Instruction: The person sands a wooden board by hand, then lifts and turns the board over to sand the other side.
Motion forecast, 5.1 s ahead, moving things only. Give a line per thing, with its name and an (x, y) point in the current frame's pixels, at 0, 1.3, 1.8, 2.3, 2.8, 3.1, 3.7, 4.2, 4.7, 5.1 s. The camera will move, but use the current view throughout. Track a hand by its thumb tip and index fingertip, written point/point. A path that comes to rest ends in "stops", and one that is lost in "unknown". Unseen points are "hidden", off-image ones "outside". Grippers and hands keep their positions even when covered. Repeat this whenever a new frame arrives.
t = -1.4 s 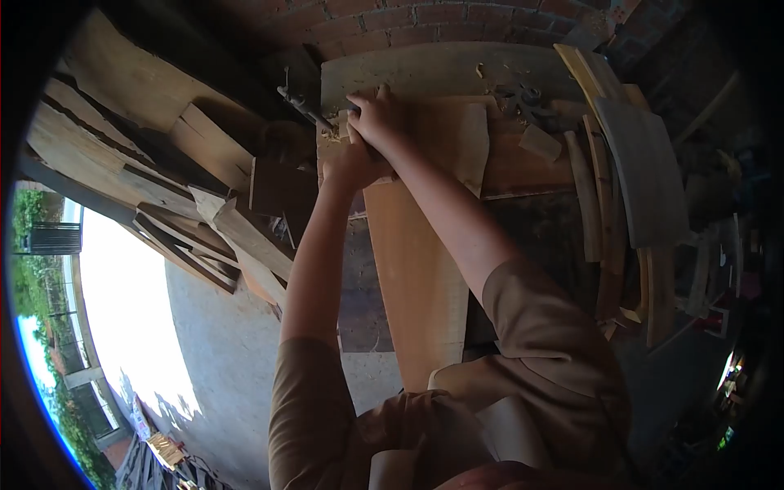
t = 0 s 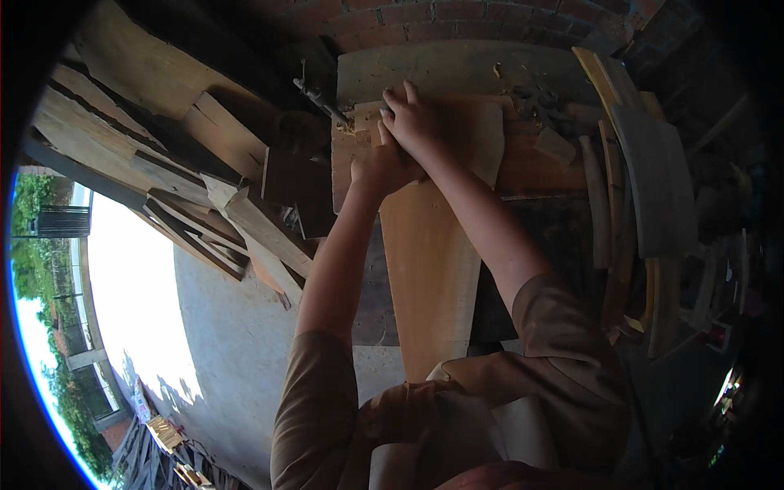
wooden sanding block with gray sandpaper: (398, 119) (431, 204) (447, 294) (455, 103) (452, 330) (469, 215) (471, 226) (479, 248) (489, 146) (443, 347)
left hand: (427, 173)/(374, 118) (468, 267)/(409, 213) (470, 356)/(428, 312) (477, 159)/(431, 105) (468, 380)/(429, 340) (487, 290)/(446, 228) (491, 297)/(445, 236) (491, 322)/(454, 257) (504, 216)/(464, 151) (455, 397)/(419, 355)
right hand: (383, 112)/(385, 91) (417, 198)/(422, 181) (440, 299)/(438, 282) (438, 93)/(440, 85) (444, 338)/(445, 324) (459, 215)/(460, 199) (456, 228)/(463, 212) (470, 254)/(475, 235) (473, 145)/(479, 131) (435, 357)/(438, 342)

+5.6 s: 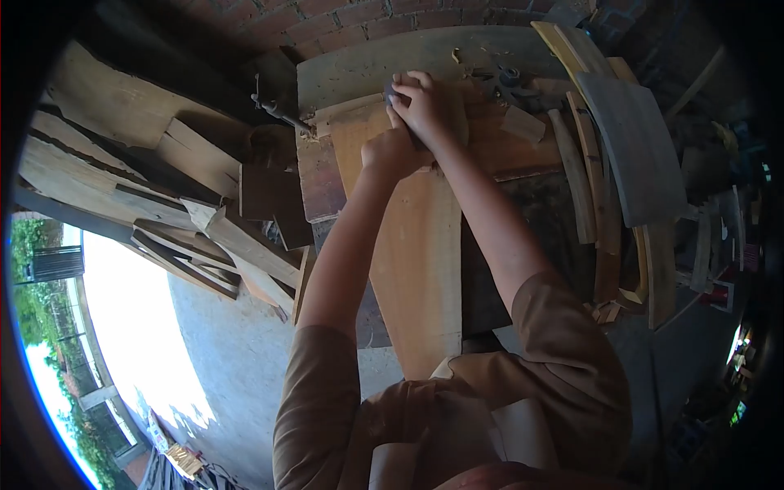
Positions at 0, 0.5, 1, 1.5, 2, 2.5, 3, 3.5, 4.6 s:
wooden sanding block with gray sandpaper: (405, 103) (415, 281) (416, 299) (418, 288) (413, 284) (411, 312) (334, 109) (386, 330) (394, 262)
left hand: (436, 159)/(385, 108) (453, 332)/(391, 290) (446, 347)/(381, 305) (428, 350)/(398, 294) (448, 333)/(387, 284) (455, 352)/(394, 321) (370, 139)/(313, 124) (434, 372)/(368, 344) (440, 319)/(372, 283)
right hand: (393, 98)/(394, 87) (406, 285)/(417, 253) (411, 284)/(441, 242) (439, 276)/(439, 246) (388, 295)/(412, 243) (403, 323)/(393, 294) (315, 118)/(316, 87) (377, 344)/(366, 315) (382, 276)/(379, 238)

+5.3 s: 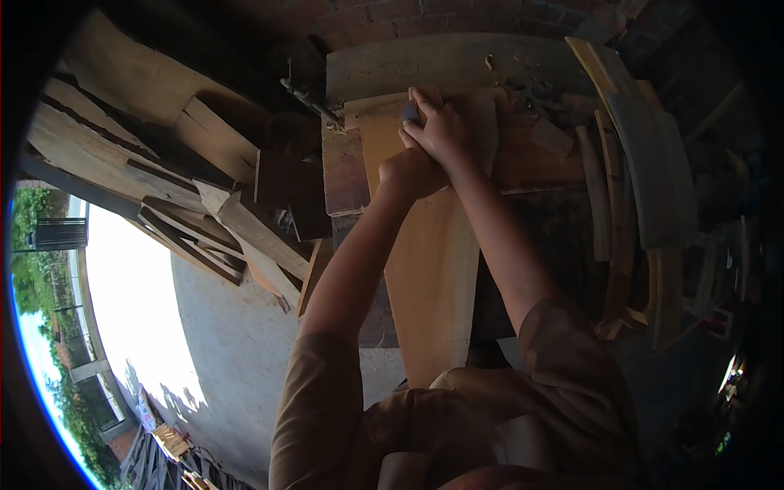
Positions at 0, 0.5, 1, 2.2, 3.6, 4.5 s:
wooden sanding block with gray sandpaper: (423, 120) (437, 350) (456, 164) (478, 146) (446, 85) (420, 182)
left hand: (454, 178)/(400, 134) (451, 394)/(407, 361) (487, 233)/(427, 171) (502, 216)/(448, 152) (474, 134)/(419, 96) (465, 247)/(396, 198)
right hand: (407, 125)/(416, 91) (418, 367)/(432, 338) (437, 170)/(455, 132) (459, 151)/(478, 115) (429, 84)/(445, 54) (407, 188)/(418, 144)

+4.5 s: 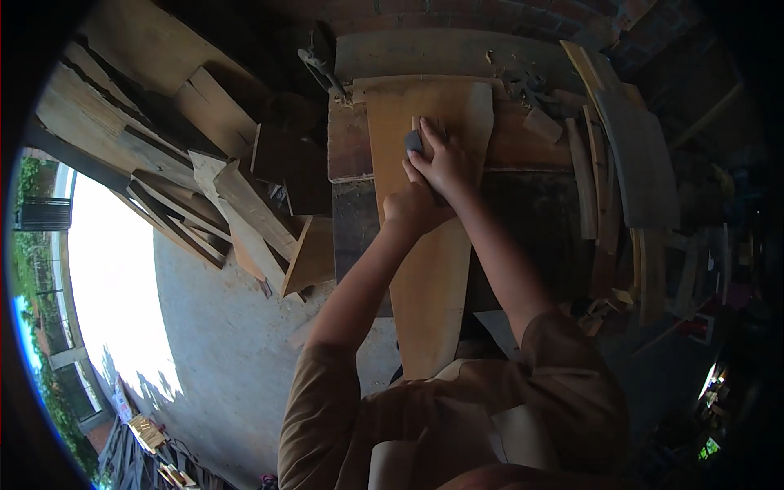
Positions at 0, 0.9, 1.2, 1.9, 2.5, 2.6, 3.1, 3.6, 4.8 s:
wooden sanding block with gray sandpaper: (424, 149) (414, 312) (376, 111) (427, 312) (393, 70) (398, 83) (434, 289) (445, 74) (475, 75)
left hand: (464, 211)/(400, 164) (447, 366)/(390, 324) (417, 158)/(355, 130) (447, 367)/(399, 324) (424, 111)/(371, 80) (429, 129)/(374, 99) (452, 347)/(405, 301) (463, 129)/(419, 85) (500, 120)/(448, 89)
right hand: (411, 155)/(424, 117) (402, 324)/(407, 289) (363, 120)/(370, 86) (413, 327)/(422, 290) (378, 75)/(385, 46) (382, 89)/(393, 59) (419, 302)/(435, 263) (426, 77)/(440, 52) (456, 81)/(467, 56)

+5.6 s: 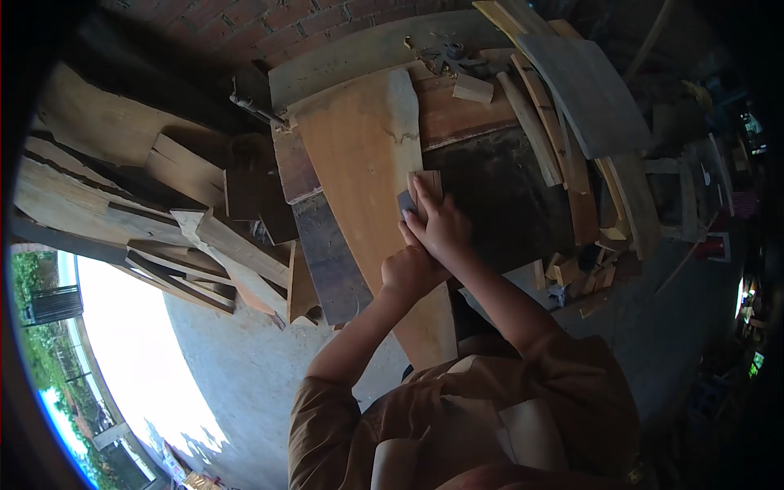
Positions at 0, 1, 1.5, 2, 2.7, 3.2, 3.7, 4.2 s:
wooden sanding block with gray sandpaper: (421, 206) (405, 277) (359, 66) (393, 292) (312, 99) (373, 293) (295, 103) (362, 250)
left hand: (459, 273)/(397, 222) (438, 333)/(380, 296) (391, 93)/(338, 79) (431, 341)/(373, 311) (346, 133)/(295, 122) (417, 345)/(358, 314) (329, 138)/(280, 126) (403, 305)/(344, 272)
right hand: (406, 216)/(416, 178) (392, 295)/(394, 253) (348, 74)/(354, 47) (383, 309)/(380, 272) (301, 110)/(306, 83) (366, 312)/(358, 276) (285, 112)/(286, 86) (356, 268)/(350, 230)

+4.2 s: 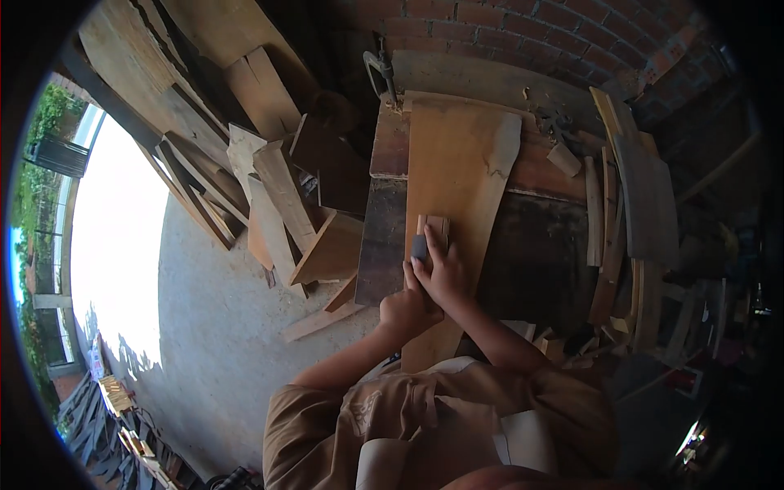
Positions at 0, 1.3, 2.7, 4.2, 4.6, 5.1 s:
wooden sanding block with gray sandpaper: (430, 249) (447, 296) (497, 139) (514, 106) (461, 299) (482, 199)
left hand: (442, 313)/(402, 261) (458, 358)/(416, 306) (500, 194)/(469, 140) (525, 144)/(489, 100) (468, 354)/(426, 307) (490, 264)/(453, 205)
right hand: (416, 262)/(429, 227) (432, 310)/(450, 277) (481, 140)/(500, 117) (498, 103)/(515, 87) (442, 312)/(467, 276) (466, 204)/(488, 173)

